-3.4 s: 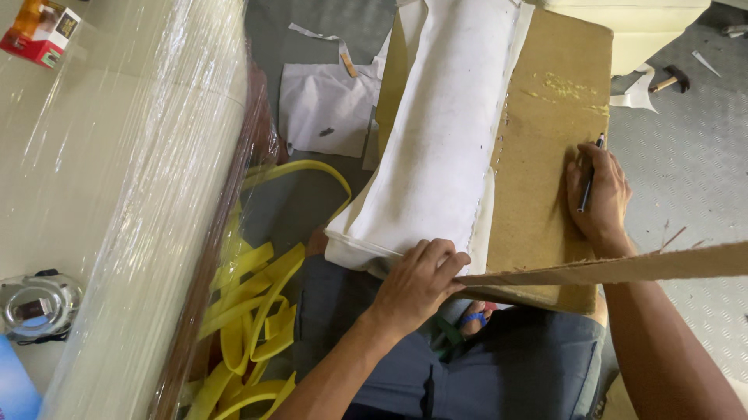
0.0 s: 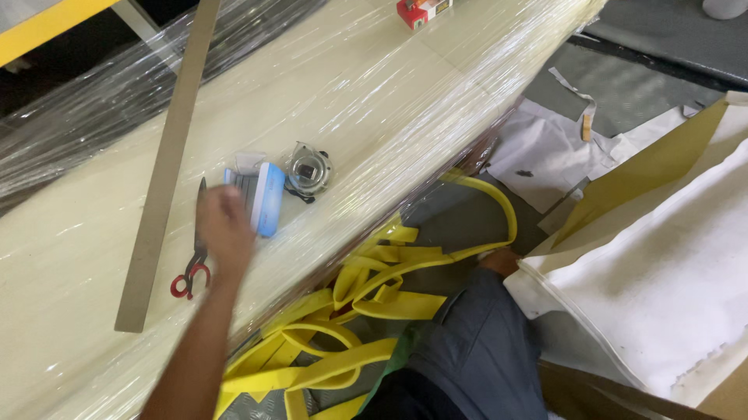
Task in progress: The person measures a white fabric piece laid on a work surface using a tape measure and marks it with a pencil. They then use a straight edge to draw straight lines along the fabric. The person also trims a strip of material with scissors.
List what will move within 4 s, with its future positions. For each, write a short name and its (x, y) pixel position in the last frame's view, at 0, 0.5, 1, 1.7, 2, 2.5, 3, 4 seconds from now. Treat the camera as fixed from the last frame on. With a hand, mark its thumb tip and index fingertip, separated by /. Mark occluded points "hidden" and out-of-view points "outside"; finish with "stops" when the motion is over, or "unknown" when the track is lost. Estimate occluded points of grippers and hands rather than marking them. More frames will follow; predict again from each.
red-handled scissors: (196, 247) (192, 223) (297, 297) outside outside outside outside outside
left hand: (244, 198)/(241, 196) (201, 217)/(183, 201) unknown

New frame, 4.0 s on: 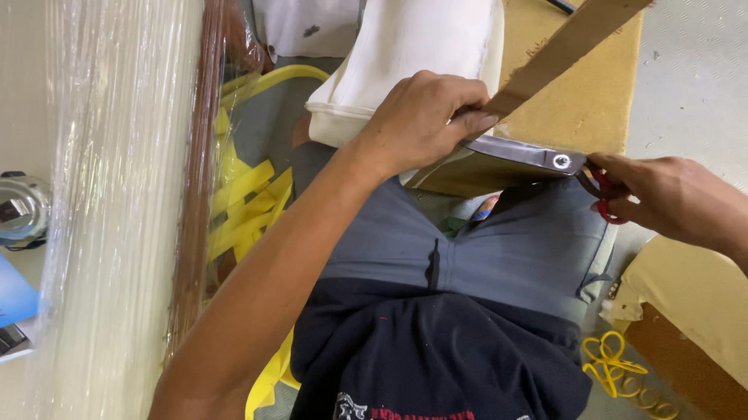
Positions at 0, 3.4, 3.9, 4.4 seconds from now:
black pencil: (561, 5) (561, 5) outside outside
red-handled scissors: (555, 161) outside outside hidden
left hand: (495, 121)/(473, 114) outside unknown

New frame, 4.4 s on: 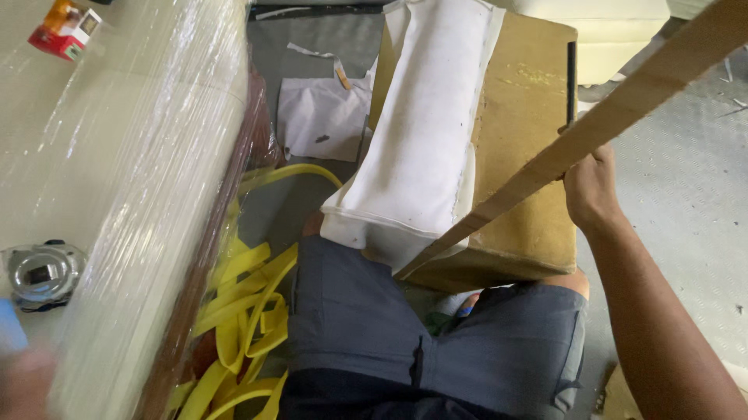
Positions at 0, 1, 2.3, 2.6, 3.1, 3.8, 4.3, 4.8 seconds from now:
black pencil: (572, 93) (490, 144) (452, 148) (451, 148) (499, 133) (522, 135) (585, 169) (503, 164)
long grey-brown straight edge: hidden (450, 107) (447, 122) (446, 120) (445, 105) (448, 90) (451, 91) (418, 200)
left hand: (67, 317)/outside (447, 145)/(439, 106) (450, 136)/(445, 113) (450, 138)/(443, 114) (447, 141)/(441, 115) (444, 144)/(438, 118) (439, 145)/(438, 119) (430, 154)/(436, 131)
right hand: (568, 130)/(557, 138) (472, 172)/(466, 183) (441, 186)/(454, 193) (441, 187)/(454, 194) (470, 165)/(468, 171) (496, 159)/(474, 168) (524, 165)/(513, 163) (480, 141)/(483, 133)

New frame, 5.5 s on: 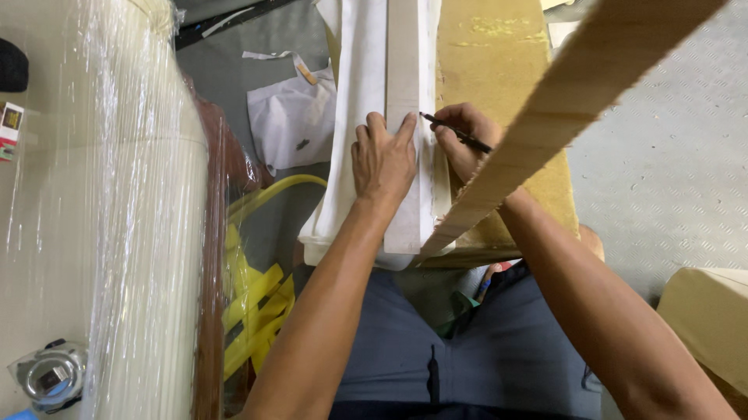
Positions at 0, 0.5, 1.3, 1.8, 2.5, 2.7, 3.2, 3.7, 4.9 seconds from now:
black pencil: (457, 133) (456, 154) (458, 131) (457, 134) (474, 208) (489, 195) (462, 129) (475, 173) (492, 214)
right hand: (440, 127)/(441, 116) (436, 145)/(439, 134) (443, 127)/(441, 114) (442, 128)/(439, 116) (446, 208)/(437, 198) (462, 198)/(455, 193) (446, 125)/(444, 114) (453, 174)/(446, 166) (461, 226)/(453, 218)

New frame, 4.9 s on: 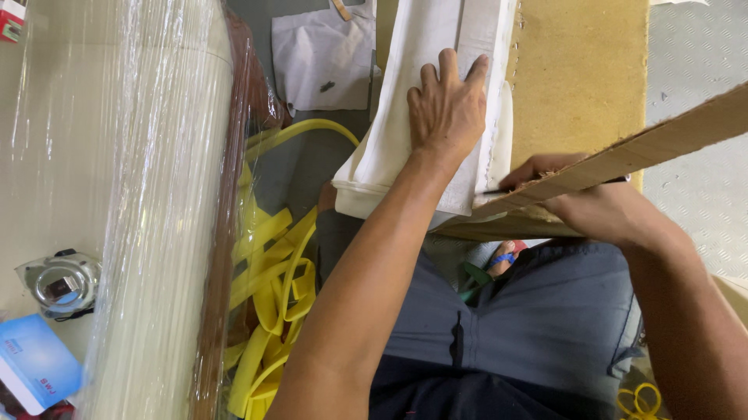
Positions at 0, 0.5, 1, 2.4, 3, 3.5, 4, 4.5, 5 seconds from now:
black pencil: (556, 184) (537, 185) (587, 145) (557, 72) (542, 82) (507, 58) (473, 58) (576, 66) (561, 77)
long grey-brown straight edge: (476, 49) (476, 51) (477, 40) outside outside outside outside outside outside
left hand: (476, 94)/(481, 61) (476, 93)/(483, 60) (489, 99)/(477, 61) outside outside outside outside outside outside/(377, 7)
right hand: (518, 193)/(508, 184) (522, 185)/(514, 183) (561, 138)/(543, 128) (536, 43)/(535, 30) (517, 61)/(510, 53) (484, 41)/(498, 37) (462, 48)/(483, 36) (557, 37)/(569, 39) (539, 50)/(553, 54)

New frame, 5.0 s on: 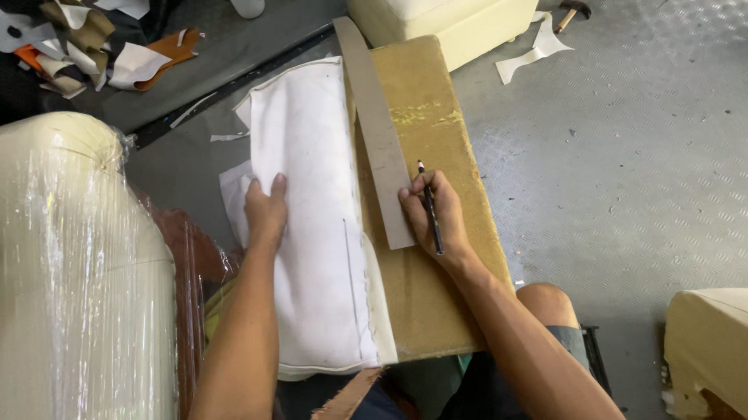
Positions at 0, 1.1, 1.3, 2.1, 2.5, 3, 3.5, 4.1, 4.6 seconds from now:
black pencil: (430, 208) (374, 247) (388, 241) (396, 238) (397, 238) (392, 242) (389, 248) (377, 209) (367, 111)
long grey-brown straight edge: (378, 132) (333, 145) stops
left hand: (281, 177)/(274, 181) (344, 156)/(328, 128) (349, 160)/(332, 130) (345, 157)/(329, 127) stops
right hand: (403, 193)/(415, 192) (350, 238)/(362, 229) (369, 225)/(372, 220) (379, 220)/(380, 211) (379, 219)/(383, 210) (377, 228)/(379, 219) (375, 235)/(375, 226) (365, 200)/(366, 187) (357, 105)/(357, 89)

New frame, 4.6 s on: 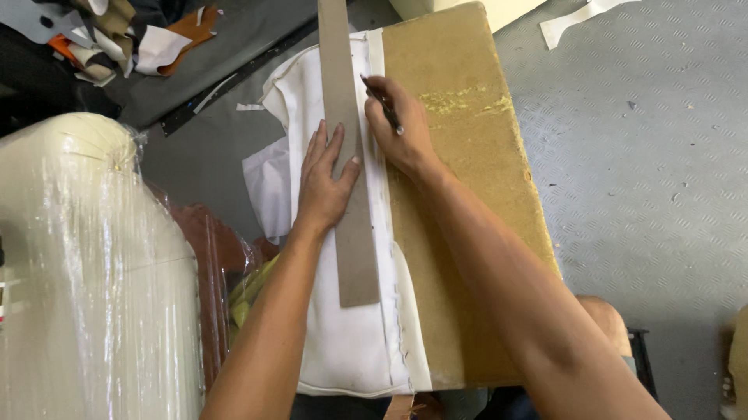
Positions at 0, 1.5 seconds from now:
black pencil: (382, 105) (400, 241)
right hand: (370, 100)/(370, 79) (384, 240)/(376, 216)

